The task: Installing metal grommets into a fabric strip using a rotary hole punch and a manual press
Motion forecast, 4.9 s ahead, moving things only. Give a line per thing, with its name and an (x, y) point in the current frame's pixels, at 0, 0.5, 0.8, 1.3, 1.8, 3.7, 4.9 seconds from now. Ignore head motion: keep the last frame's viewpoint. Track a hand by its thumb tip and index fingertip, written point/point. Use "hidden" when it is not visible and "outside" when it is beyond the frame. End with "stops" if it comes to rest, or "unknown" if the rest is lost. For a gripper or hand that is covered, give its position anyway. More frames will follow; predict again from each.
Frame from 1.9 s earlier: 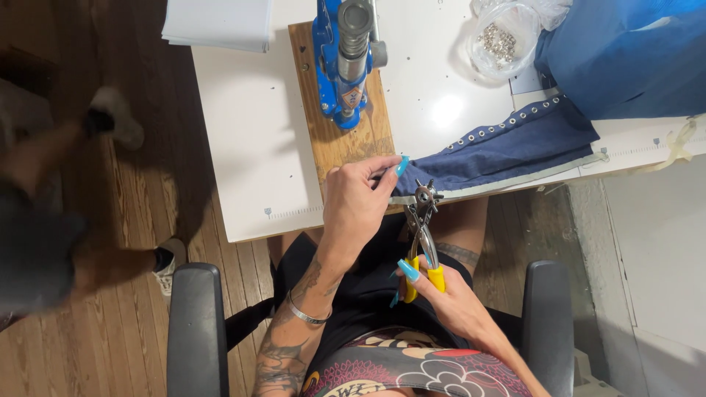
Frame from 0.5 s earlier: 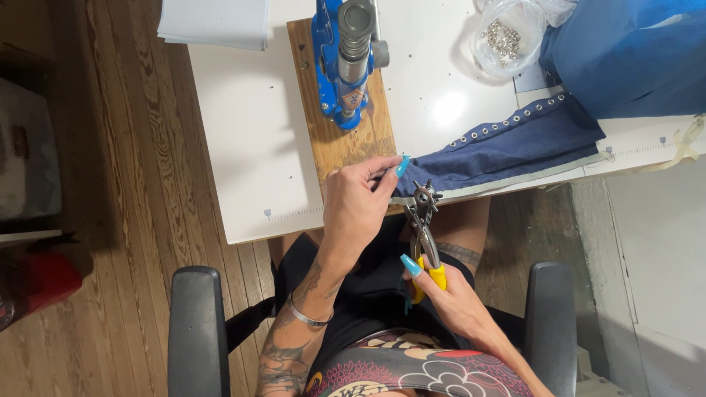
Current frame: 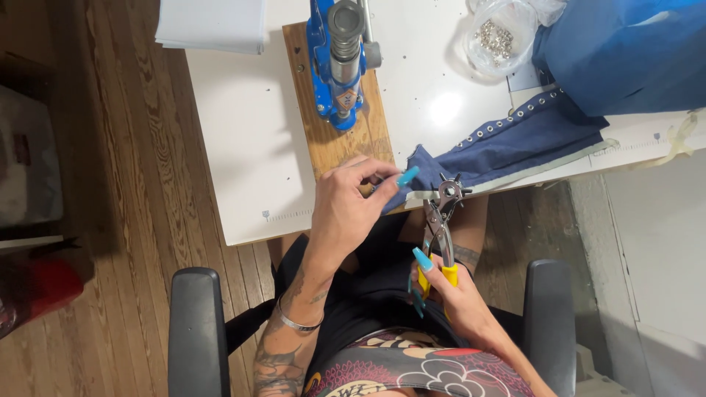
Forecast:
yellow-handled rotary hole punch: (439, 234) (454, 230) (447, 231) (439, 237) (457, 225) (556, 133) (557, 140)
navy fabric strip with grommets: (502, 149) (513, 151) (504, 159) (499, 162) (491, 164) (254, 300) (383, 268)
strip of masking tape: (507, 180) (523, 178) (520, 179) (517, 183) (512, 185) (266, 312) (405, 266)
left hand: (405, 177)/(401, 170) (420, 183)/(419, 182) (405, 171)/(409, 183) (397, 171)/(389, 196) (377, 162)/(359, 190) (132, 298)/(157, 295) (373, 292)/(350, 276)
right hand: (424, 261)/(416, 281) (432, 261)/(422, 277) (432, 267)/(419, 279) (427, 279)/(411, 289) (464, 263)/(419, 283) (571, 160)/(590, 121) (399, 283)/(416, 264)

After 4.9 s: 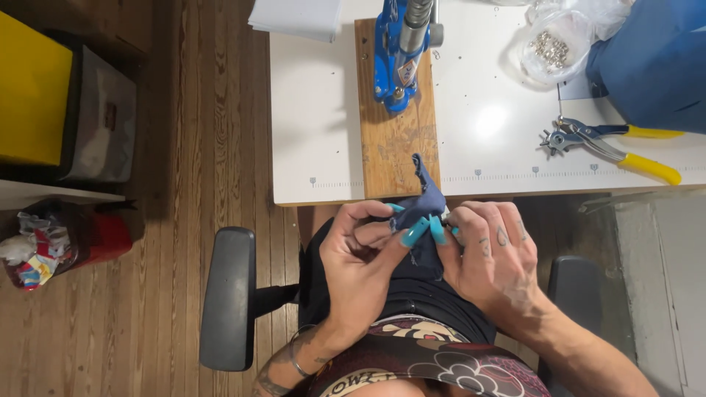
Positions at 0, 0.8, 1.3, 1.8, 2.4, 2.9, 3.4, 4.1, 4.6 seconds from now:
navy fabric strip with grommets: (424, 215) (412, 223) (401, 224) (287, 148) (315, 155) (372, 145) (371, 151) (366, 152) (364, 152)
strip of masking tape: (445, 215) (433, 221) (426, 225) (296, 142) (317, 165) (372, 141) (377, 154) (370, 151) (371, 148)
left hand: (413, 234)/(393, 218) (400, 239)/(369, 215) (374, 222)/(373, 181) (246, 91)/(239, 69) (243, 91)/(231, 84) (312, 169)/(302, 168) (475, 232)/(444, 221) (438, 196)/(434, 222) (458, 204)/(453, 219)
right hand: (438, 228)/(454, 218) (484, 189)/(467, 201) (474, 190)/(436, 162) (428, 231)/(421, 234) (371, 231)/(373, 226) (467, 166)/(456, 171) (468, 183)/(464, 192) (486, 176)/(490, 184) (460, 188)/(459, 212)

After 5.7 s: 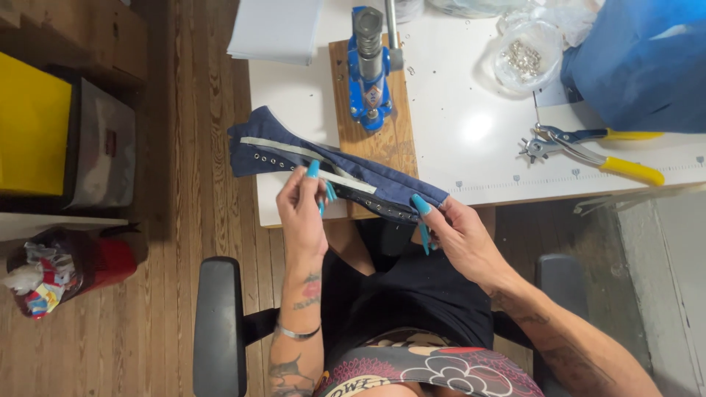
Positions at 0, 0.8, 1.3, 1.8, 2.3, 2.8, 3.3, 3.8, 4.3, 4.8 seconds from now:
navy fabric strip with grommets: (342, 176) (344, 188) (383, 172) (372, 164) (372, 164) (372, 164) (372, 164) (372, 164) (353, 154) (354, 154)
strip of masking tape: (325, 174) (188, 132) outside (452, 221) (534, 302) (651, 223) outside outside stops
left hand: (316, 171)/(327, 187) (71, 121)/(78, 128) outside (410, 370)/(391, 367) (409, 364)/(398, 361) (400, 314)/(407, 300) (384, 327)/(386, 304) (312, 318)/(319, 292) (436, 176)/(445, 175) (453, 164)/(449, 165)
right hand: (424, 202)/(411, 211) (443, 189)/(438, 201) (492, 161)/(506, 186) (441, 311)/(382, 300) (611, 283)/(611, 278) outside (702, 179)/outside outside (501, 203)/(492, 169) (537, 152)/(516, 129)

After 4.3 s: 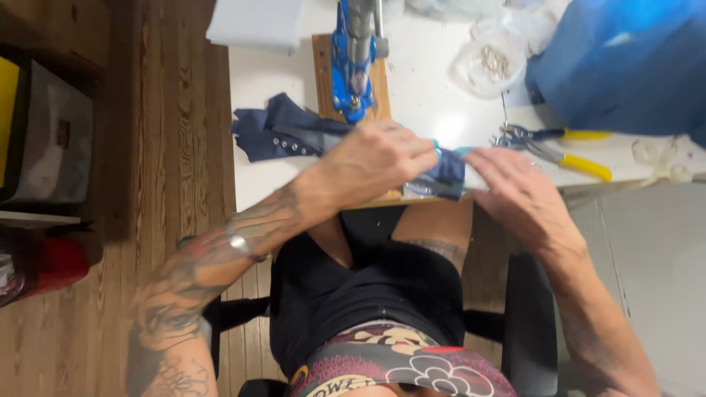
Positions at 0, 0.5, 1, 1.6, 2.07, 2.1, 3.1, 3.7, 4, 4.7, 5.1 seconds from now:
navy fabric strip with grommets: (336, 141) (336, 141) (344, 142) (356, 215) (364, 227) (364, 226) (409, 184) (415, 175) (415, 183) (364, 229) (364, 229)
small clear bag of grommets: (493, 62) (493, 62) (493, 62) (493, 62) (481, 51) (480, 51) (427, 69) (456, 42) (443, 57) (430, 64) (441, 51)
left hand: (419, 157)/(427, 156) (435, 147)/(431, 148) (257, 140)/(254, 102) (311, 176)/(313, 167) (330, 218)/(328, 208) (325, 214)/(323, 206) (414, 98)/(442, 75) (433, 62)/(436, 71) (414, 78)/(429, 73) (338, 189)/(339, 170) (310, 186)/(309, 165)
right hand: (475, 189)/(468, 156) (508, 138)/(491, 116) (352, 152)/(352, 128) (431, 166)/(432, 144) (474, 59)/(497, 59) (474, 59)/(496, 57) (466, 63)/(448, 63) (468, 52)/(465, 44) (458, 60)/(458, 64) (438, 62)/(444, 49) (446, 46)/(457, 51)

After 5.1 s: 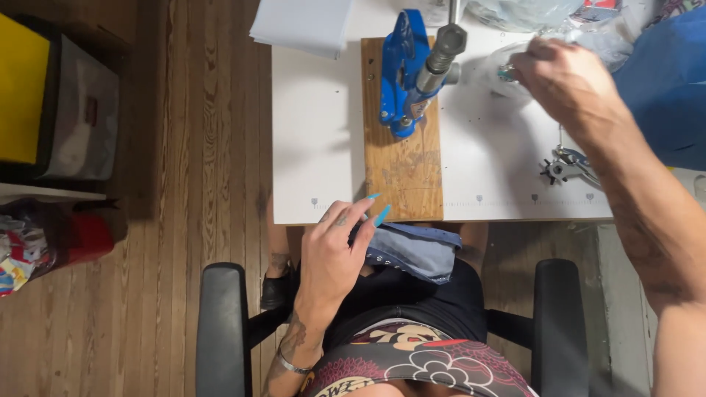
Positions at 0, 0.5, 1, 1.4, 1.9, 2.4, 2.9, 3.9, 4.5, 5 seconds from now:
navy fabric strip with grommets: (408, 249) (408, 249) (408, 249) (402, 247) (414, 234) (398, 213) (402, 218) (421, 197) (438, 181) (444, 186)
left hand: (373, 219)/(374, 198) (373, 227)/(372, 211) (367, 229)/(367, 213) (360, 219)/(378, 202) (399, 242)/(398, 203) (401, 240)/(345, 186) (386, 243)/(336, 193) (400, 162)/(403, 157) (391, 116)/(391, 129) (395, 124)/(390, 119)
right hand: (521, 68)/(532, 74) (422, 123)/(423, 120) (394, 124)/(424, 128) (428, 191)/(425, 174) (435, 218)/(432, 224) (446, 228)/(436, 219) (459, 229)/(446, 217) (433, 138)/(432, 154) (425, 105)/(423, 119) (425, 110)/(428, 120)

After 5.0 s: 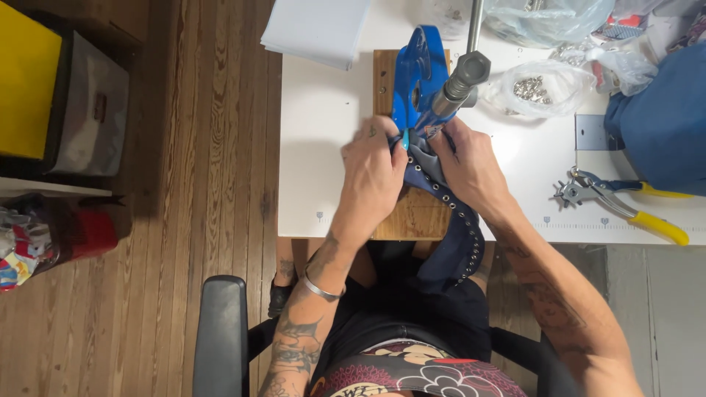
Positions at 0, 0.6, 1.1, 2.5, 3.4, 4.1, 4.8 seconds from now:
left hand: (402, 144)/(397, 139) (429, 140)/(420, 116) (427, 144)/(420, 130) (428, 144)/(425, 131) (436, 146)/(431, 133) (424, 149)/(416, 132) (422, 148)/(412, 133)
right hand: (434, 130)/(437, 140) (431, 128)/(429, 147) (451, 138)/(447, 141) (526, 197)/(512, 172) (509, 251)/(502, 247) (437, 151)/(440, 149) (420, 140)/(427, 144)

